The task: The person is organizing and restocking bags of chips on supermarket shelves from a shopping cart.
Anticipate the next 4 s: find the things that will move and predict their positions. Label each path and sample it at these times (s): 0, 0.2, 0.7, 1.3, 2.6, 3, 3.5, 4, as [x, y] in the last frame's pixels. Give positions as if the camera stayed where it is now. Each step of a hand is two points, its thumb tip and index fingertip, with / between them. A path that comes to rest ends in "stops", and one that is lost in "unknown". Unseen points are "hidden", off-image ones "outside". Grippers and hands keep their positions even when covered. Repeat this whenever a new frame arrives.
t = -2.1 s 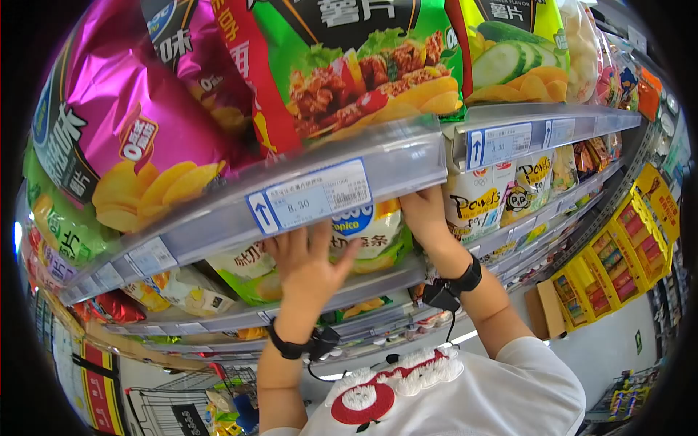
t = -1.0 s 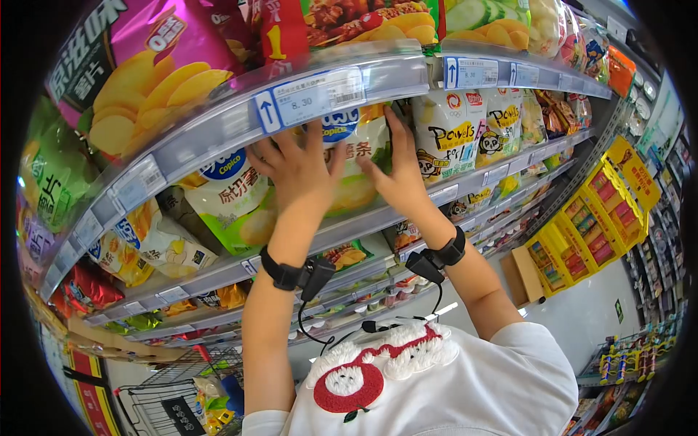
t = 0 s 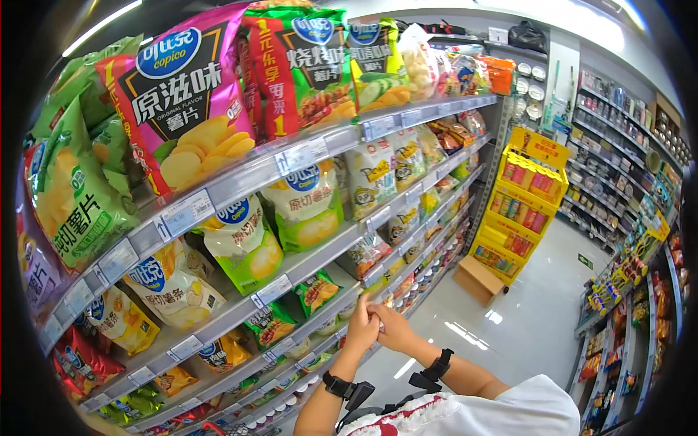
left hand: [377, 314]/[370, 295] [406, 349]/[398, 336] [394, 431]/[388, 423] outside outside outside outside outside
right hand: [374, 330]/[369, 311] [403, 358]/[398, 351] [403, 434]/[393, 431] outside outside outside outside outside

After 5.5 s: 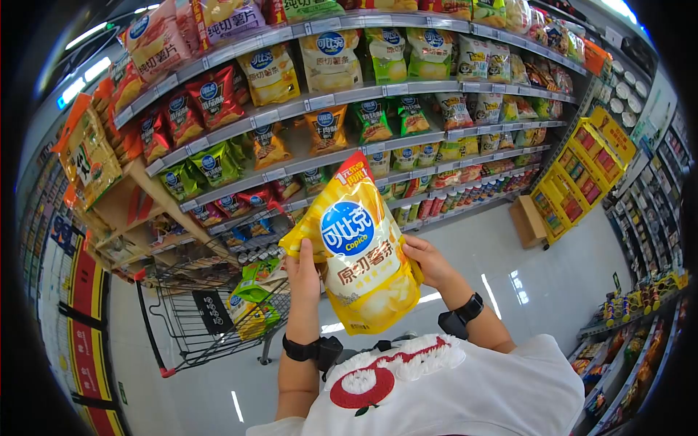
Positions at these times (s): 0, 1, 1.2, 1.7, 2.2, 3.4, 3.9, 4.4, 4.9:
yellow Copico chip bag: [360, 253] [358, 189] [357, 185] [337, 179] [358, 177] [368, 176] [402, 186] [463, 187] [456, 187]
left hand: [301, 240]/[302, 229] [338, 254]/[324, 224] [344, 262]/[329, 229] [326, 246]/[359, 243] [382, 259]/[399, 247] [390, 258]/[407, 243] [363, 247]/[360, 227] [440, 241]/[429, 216] [444, 227]/[431, 209]
right hand: [403, 246]/[388, 238] [394, 226]/[386, 199] [393, 223]/[386, 196] [410, 217]/[380, 196] [392, 209]/[376, 194] [392, 206]/[380, 191] [449, 192]/[433, 173] [488, 211]/[485, 187] [471, 201]/[468, 188]

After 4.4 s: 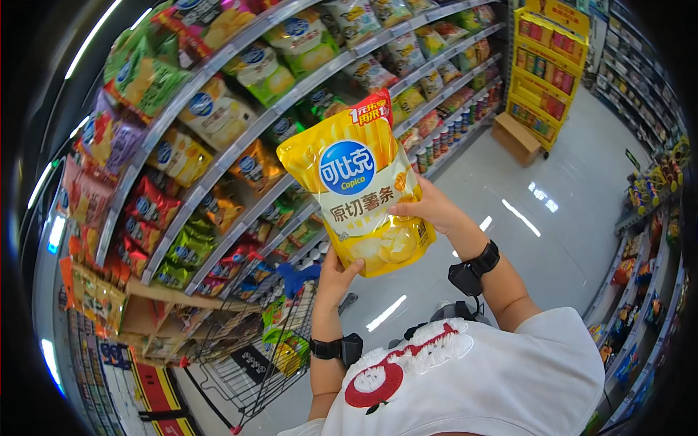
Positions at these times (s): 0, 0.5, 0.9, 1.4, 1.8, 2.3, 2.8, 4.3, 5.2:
yellow Copico chip bag: [360, 191] [373, 180] [265, 183] [194, 170] [174, 169] [162, 166] [163, 160] [157, 164] [172, 162]
left hand: [362, 260]/[346, 234] [374, 233]/[359, 215] [274, 221]/[265, 212] [201, 200]/[188, 197] [185, 191]/[174, 187] [186, 181]/[172, 178] [182, 174]/[173, 172] [164, 168]/[150, 157] [160, 155]/[147, 154]
right hand: [391, 212]/[386, 178] [392, 191]/[388, 173] [282, 190]/[280, 172] [213, 175]/[205, 162] [191, 165]/[183, 152] [188, 170]/[179, 144] [184, 162]/[178, 140] [164, 159]/[153, 150] [163, 148]/[162, 134]

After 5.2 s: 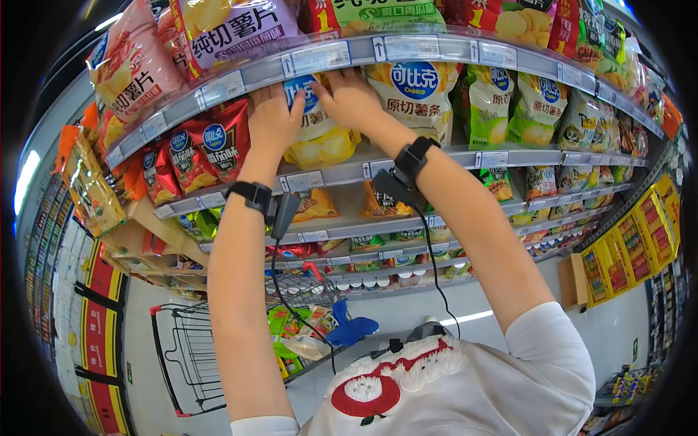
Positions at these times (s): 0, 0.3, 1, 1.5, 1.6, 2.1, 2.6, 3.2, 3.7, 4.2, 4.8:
left hand: [301, 93]/[277, 74] [301, 95]/[275, 73] [306, 128]/[293, 86] [318, 147]/[282, 102] [316, 148]/[280, 101] [309, 140]/[282, 92] [310, 159]/[285, 103] [306, 152]/[285, 101] [306, 163]/[270, 116] [308, 152]/[273, 108] [311, 157]/[275, 111]
right hand: [316, 88]/[325, 64] [314, 80]/[328, 67] [323, 118]/[314, 84] [326, 145]/[339, 85] [328, 151]/[338, 86] [323, 141]/[327, 78] [330, 156]/[338, 90] [325, 149]/[335, 86] [328, 159]/[340, 90] [328, 148]/[341, 86] [332, 153]/[342, 91]

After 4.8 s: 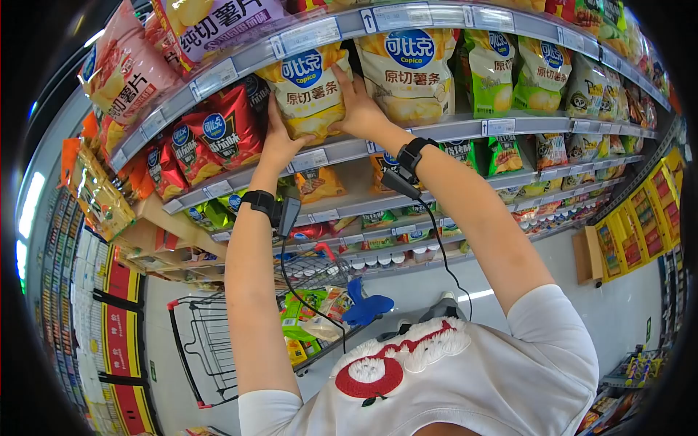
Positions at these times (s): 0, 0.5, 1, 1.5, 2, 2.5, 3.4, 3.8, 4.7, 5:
cream Copico chip bag: [327, 317] [327, 317] [327, 317] [327, 317] [327, 317] [316, 314] [310, 308] [264, 301] [310, 305] [321, 309]
left hand: [313, 136]/[271, 93] [307, 129]/[270, 103] [307, 130]/[290, 111] [305, 133]/[280, 119] [274, 268]/[276, 265] [302, 326]/[305, 339] [306, 310]/[303, 307] [296, 325]/[283, 310] [370, 374]/[385, 366] [383, 378]/[395, 364]
right hand: [333, 130]/[337, 67] [331, 127]/[332, 69] [332, 119]/[331, 70] [334, 111]/[333, 71] [309, 244]/[304, 237] [327, 298]/[343, 296] [309, 303]/[316, 313] [292, 303]/[281, 312] [372, 309]/[343, 314] [376, 314]/[345, 317]

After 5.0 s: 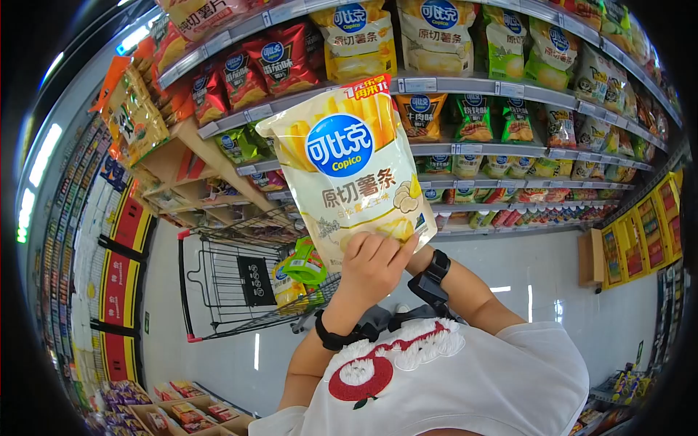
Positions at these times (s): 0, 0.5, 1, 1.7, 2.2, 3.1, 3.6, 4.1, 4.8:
cream Copico chip bag: [351, 177] [370, 168] [390, 165] [346, 195] [262, 307] outside [392, 335] [492, 192] [459, 37]
left hand: [399, 256]/[413, 238] [411, 252]/[428, 237] [421, 252]/[441, 238] [319, 246]/[335, 210] [242, 322]/[267, 283] outside [352, 350]/[370, 316] [463, 242]/[456, 216] [441, 80]/[435, 68]
right hand: [395, 209]/[365, 211] [407, 209]/[378, 210] [416, 208]/[385, 205] [396, 243]/[399, 186] [336, 346]/[355, 286] unknown

